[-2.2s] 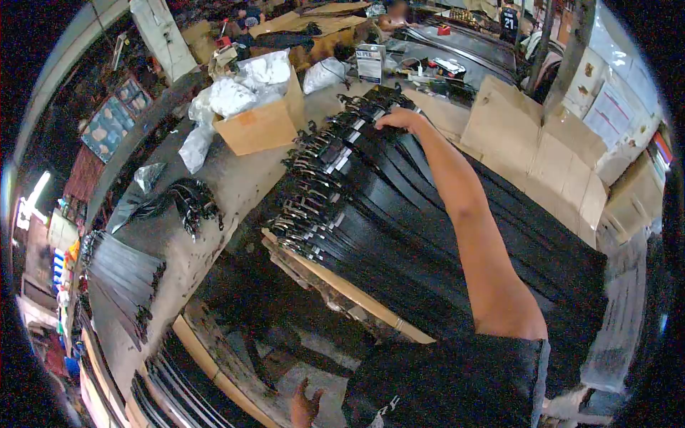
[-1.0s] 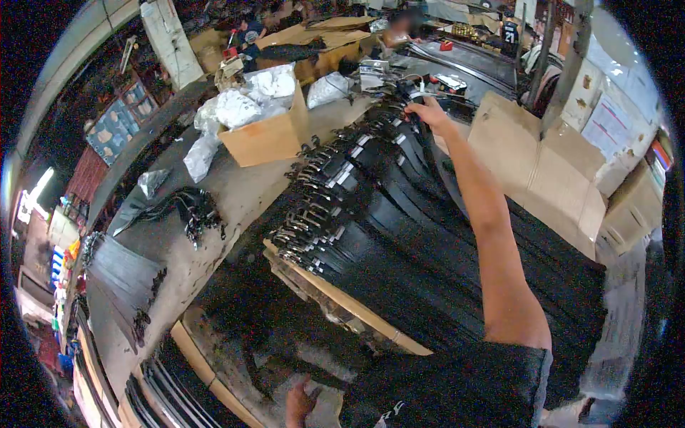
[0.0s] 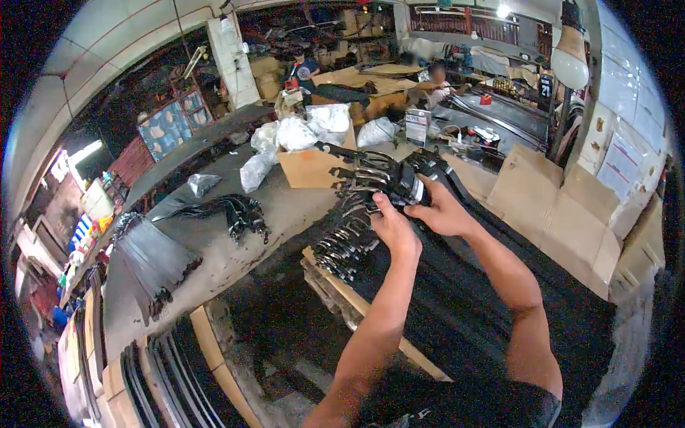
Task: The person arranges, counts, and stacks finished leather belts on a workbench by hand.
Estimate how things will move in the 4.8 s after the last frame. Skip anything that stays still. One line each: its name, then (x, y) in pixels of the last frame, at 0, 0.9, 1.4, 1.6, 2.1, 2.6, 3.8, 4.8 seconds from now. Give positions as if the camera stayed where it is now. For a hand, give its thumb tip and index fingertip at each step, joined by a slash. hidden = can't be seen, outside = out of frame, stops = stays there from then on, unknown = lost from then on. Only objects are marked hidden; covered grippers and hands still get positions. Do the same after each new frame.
bundle of black belts: (449, 246) (451, 251) (470, 250) (476, 221) (472, 199) (177, 359) outside outside
left hand: (371, 192)/(390, 191) (396, 256)/(383, 227) (410, 242)/(418, 183) (410, 213)/(415, 178) (263, 162)/(276, 100) unknown
right hand: (406, 210)/(406, 180) (397, 232)/(391, 213) (426, 241)/(421, 197) (465, 242)/(471, 205) (587, 267)/(594, 254) (573, 177)/(574, 151) (134, 347)/(128, 348) (167, 366)/(158, 370)

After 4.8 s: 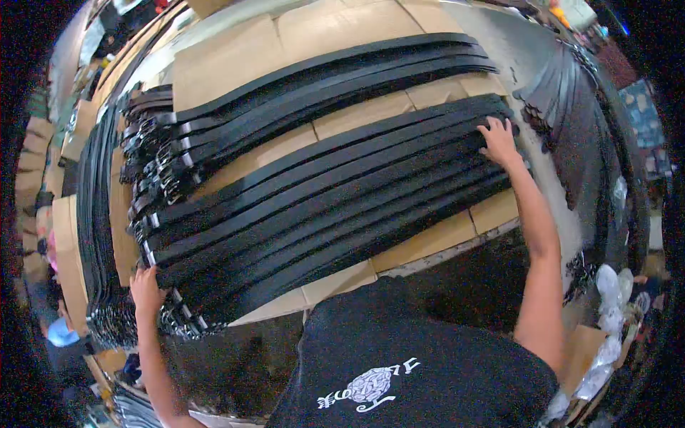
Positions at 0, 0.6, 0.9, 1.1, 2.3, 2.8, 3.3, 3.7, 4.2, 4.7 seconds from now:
bundle of black belts: (337, 193) (282, 221) (285, 216) (267, 217) (254, 232) (233, 242) (278, 238) (322, 239) (340, 268) (334, 251)
left hand: (160, 289)/(153, 268) (156, 298)/(142, 279) (158, 296)/(142, 279) (151, 297)/(138, 282) (144, 297)/(134, 280) (114, 317)/(100, 297) (158, 348)/(139, 331) (184, 353)/(170, 339) (196, 360)/(182, 348) (189, 343)/(173, 331)
right hand: (486, 149)/(481, 128) (448, 163)/(441, 143) (427, 171)/(422, 147) (372, 196)/(373, 171) (302, 231)/(301, 203) (252, 237)/(239, 217) (514, 118)/(511, 101) (570, 120)/(564, 105) (555, 151)/(553, 139) (548, 136)/(545, 121)

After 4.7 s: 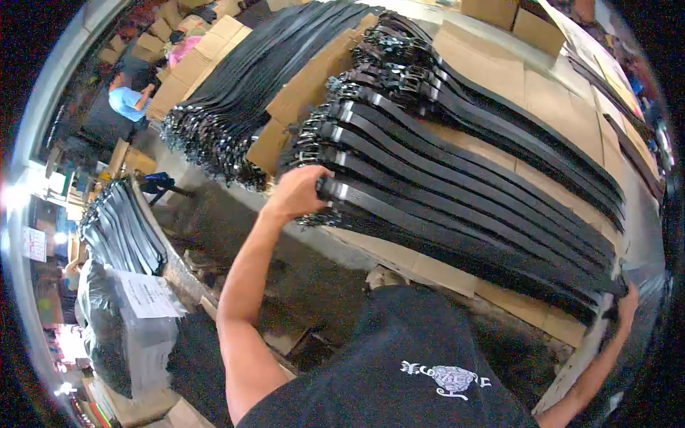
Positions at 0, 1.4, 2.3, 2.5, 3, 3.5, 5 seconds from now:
bundle of black belts: (476, 248) (503, 243) (458, 228) (452, 225) (462, 223) stops
left hand: (325, 198)/(326, 175) (323, 182)/(323, 150) (322, 177)/(324, 163) (322, 176)/(322, 162) (342, 175)/(337, 158) (404, 311)/(419, 312) (417, 398)/(431, 402)
right hand: (626, 294)/(630, 283) (575, 294)/(588, 277) (522, 275)/(533, 267) (521, 275)/(533, 268) (471, 289)/(479, 290) (458, 387)/(455, 390) outside

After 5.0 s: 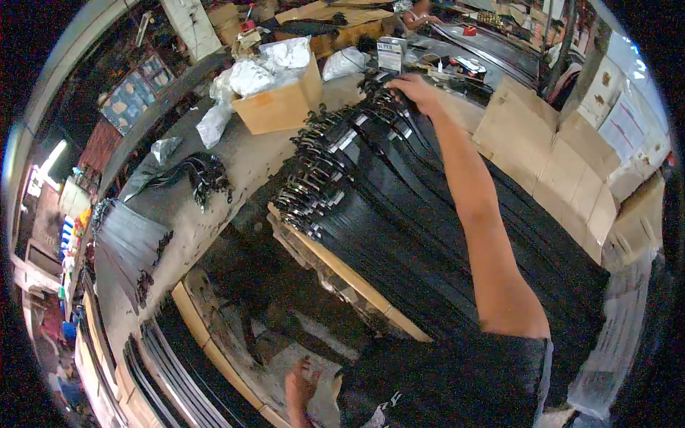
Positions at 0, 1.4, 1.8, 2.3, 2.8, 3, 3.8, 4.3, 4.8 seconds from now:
bundle of black belts: (455, 171) (319, 297) (207, 406) outside (280, 413) (277, 411) (291, 407) (275, 401) (283, 407)
left hand: (319, 371)/(306, 359) outside/(164, 411) unknown
right hand: (386, 86)/(390, 88) (418, 327)/(392, 306) (450, 197)/(402, 116) (135, 249)/(125, 261) (136, 324)/(133, 325) (140, 329)/(135, 335) (175, 333)/(164, 339) (170, 336)/(160, 339) (186, 359)/(174, 360)

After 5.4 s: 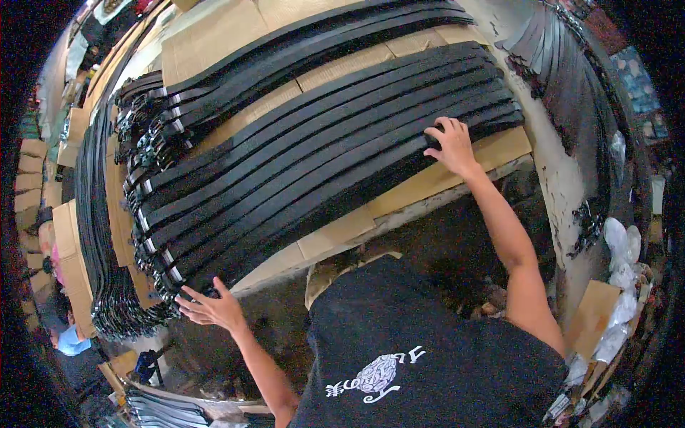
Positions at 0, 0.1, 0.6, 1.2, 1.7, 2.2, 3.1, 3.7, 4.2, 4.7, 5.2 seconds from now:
bundle of black belts: (337, 190) (336, 193) (332, 190) (445, 118) stops
small bunch of black belts: hidden hidden hidden hidden hidden hidden (614, 198) (598, 168) (598, 154) stops
left hand: (215, 278)/(185, 283) (233, 269)/(208, 264) (241, 262)/(233, 247) (302, 228)/(292, 205) (400, 180)/(390, 150) (499, 208)/(502, 197) (586, 203)/(583, 195) (575, 190)/(572, 188) (574, 177)/(566, 182) (577, 189)/(569, 191) (574, 182)/(568, 184)
right hand: (429, 150)/(428, 131) (422, 152)/(423, 134) (431, 144)/(441, 136) (494, 115)/(496, 125) (504, 123)/(510, 130) (568, 225)/(566, 229) (590, 215)/(590, 219) (569, 199)/(564, 202) (586, 176)/(581, 179) (581, 208)/(581, 217) (578, 205)/(580, 213)

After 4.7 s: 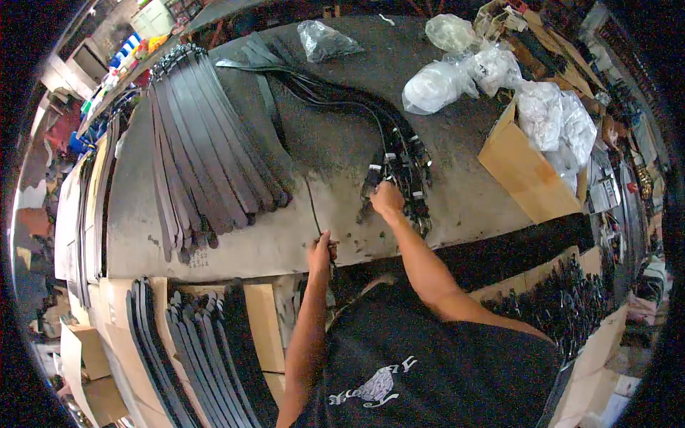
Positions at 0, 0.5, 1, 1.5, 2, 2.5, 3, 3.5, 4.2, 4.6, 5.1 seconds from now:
small bunch of black belts: (294, 158) (287, 163) (290, 170) (289, 178) (288, 181) (295, 185) (294, 177) (293, 176) (290, 193) (260, 228) (236, 357)
left hand: (327, 231)/(329, 237) (314, 239)/(317, 244) (325, 239)/(327, 242) (318, 259)/(325, 264) (328, 253)/(335, 257) (317, 252)/(329, 258) (325, 261)/(330, 265) (327, 259)/(329, 263) (325, 264)/(333, 272) (307, 314)/(318, 315) (286, 410)/(259, 398)
right hand: (366, 194)/(381, 191) (360, 201)/(373, 196) (345, 276)/(340, 256) (369, 209)/(380, 205) (354, 237)/(359, 231) (326, 291)/(333, 282) (380, 179)/(394, 176) (366, 197)/(375, 191) (332, 311)/(337, 301) (321, 311)/(295, 303) (282, 400)/(262, 400)

